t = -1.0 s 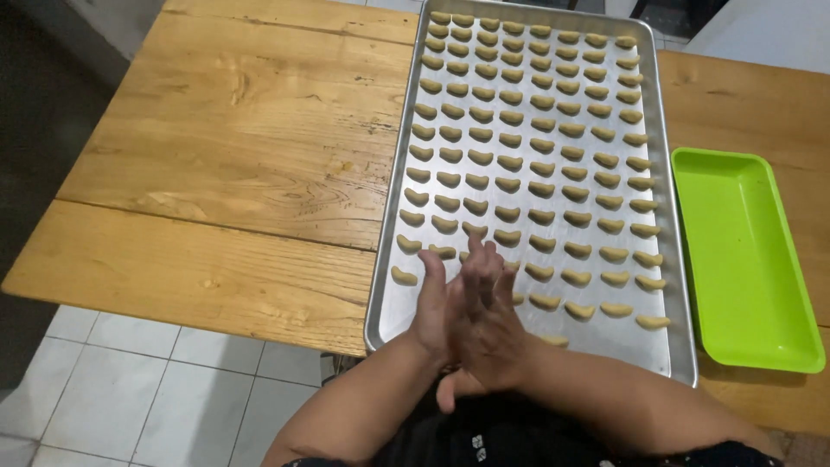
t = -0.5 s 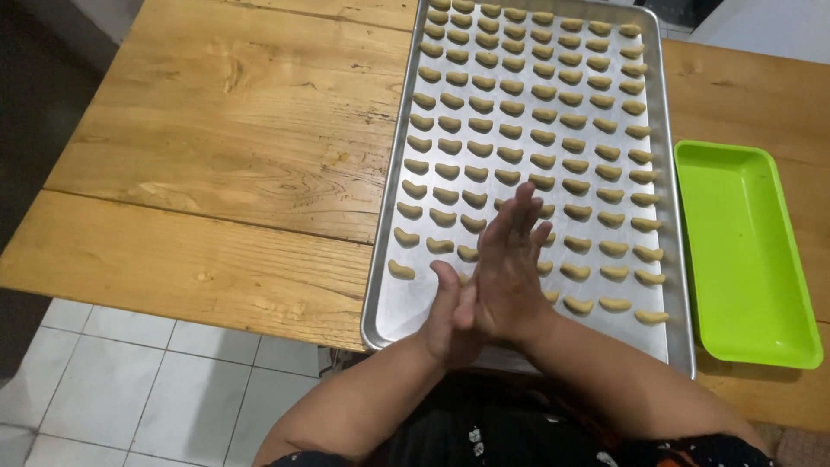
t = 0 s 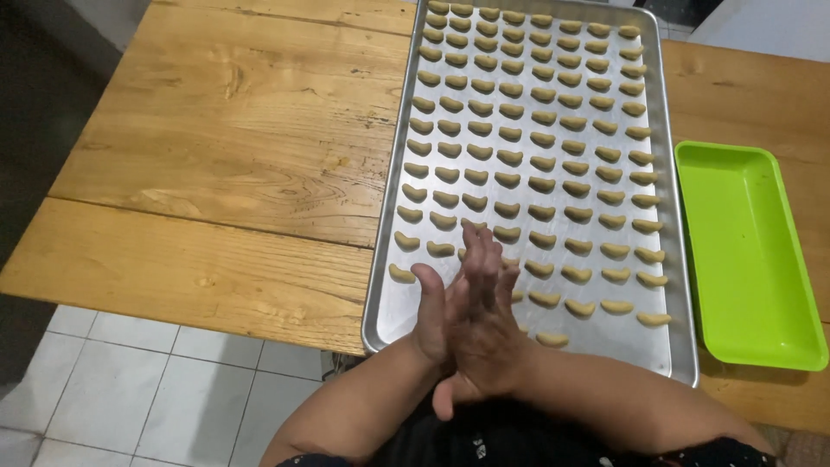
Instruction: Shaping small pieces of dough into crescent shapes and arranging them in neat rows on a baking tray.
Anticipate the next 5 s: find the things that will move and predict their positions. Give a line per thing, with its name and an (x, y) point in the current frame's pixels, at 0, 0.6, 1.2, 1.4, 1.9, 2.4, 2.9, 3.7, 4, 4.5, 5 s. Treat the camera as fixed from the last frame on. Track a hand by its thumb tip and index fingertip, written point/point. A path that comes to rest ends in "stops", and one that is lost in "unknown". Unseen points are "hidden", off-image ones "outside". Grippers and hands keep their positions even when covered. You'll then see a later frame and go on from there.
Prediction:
small crescent dough piece: hidden hidden hidden hidden (458, 309) (449, 307) (441, 305) (421, 303) (425, 283) stops
left hand: (406, 275)/(490, 223) (415, 276)/(492, 235) (404, 260)/(498, 238) (408, 260)/(498, 238) (403, 261)/(476, 230) (463, 298)/(448, 238) (391, 277)/(387, 224) (408, 285)/(414, 283) (406, 284)/(417, 274) (390, 280)/(402, 265) (409, 243)/(393, 206)
right hand: (432, 423)/(457, 270) (435, 398)/(466, 260) (441, 307)/(467, 232) (444, 351)/(466, 239) (461, 313)/(459, 300) (466, 307)/(458, 303) (456, 296)/(447, 291) (430, 314)/(437, 309) (442, 298)/(445, 289) (459, 270)/(458, 255) (441, 258)/(443, 249)

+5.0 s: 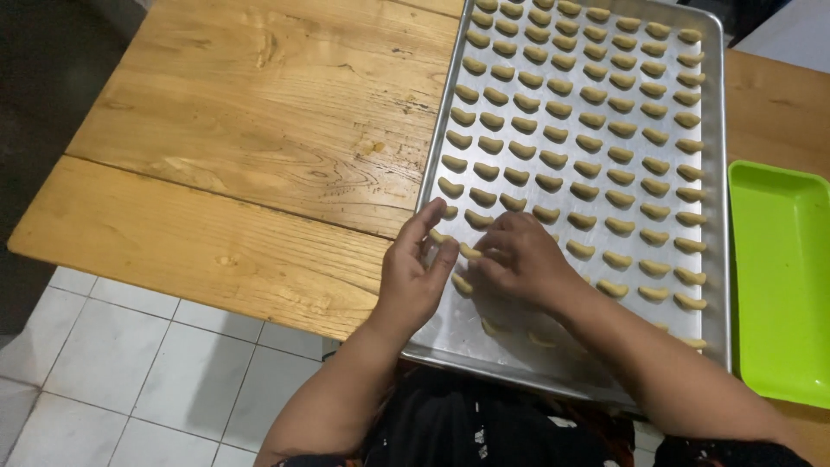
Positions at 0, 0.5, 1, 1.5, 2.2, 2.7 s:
small crescent dough piece: (471, 252) hidden hidden hidden (505, 315) (492, 326)
left hand: (456, 245)/(439, 204) (454, 244)/(535, 234) (469, 264)/(558, 239) (457, 399)/(529, 255) (426, 254)/(532, 243) (482, 272)/(493, 229)
right hand: (478, 260)/(480, 251) (466, 413)/(452, 274) (522, 305)/(565, 206) (463, 431)/(504, 313) (530, 328)/(553, 233) (505, 348)/(504, 325)

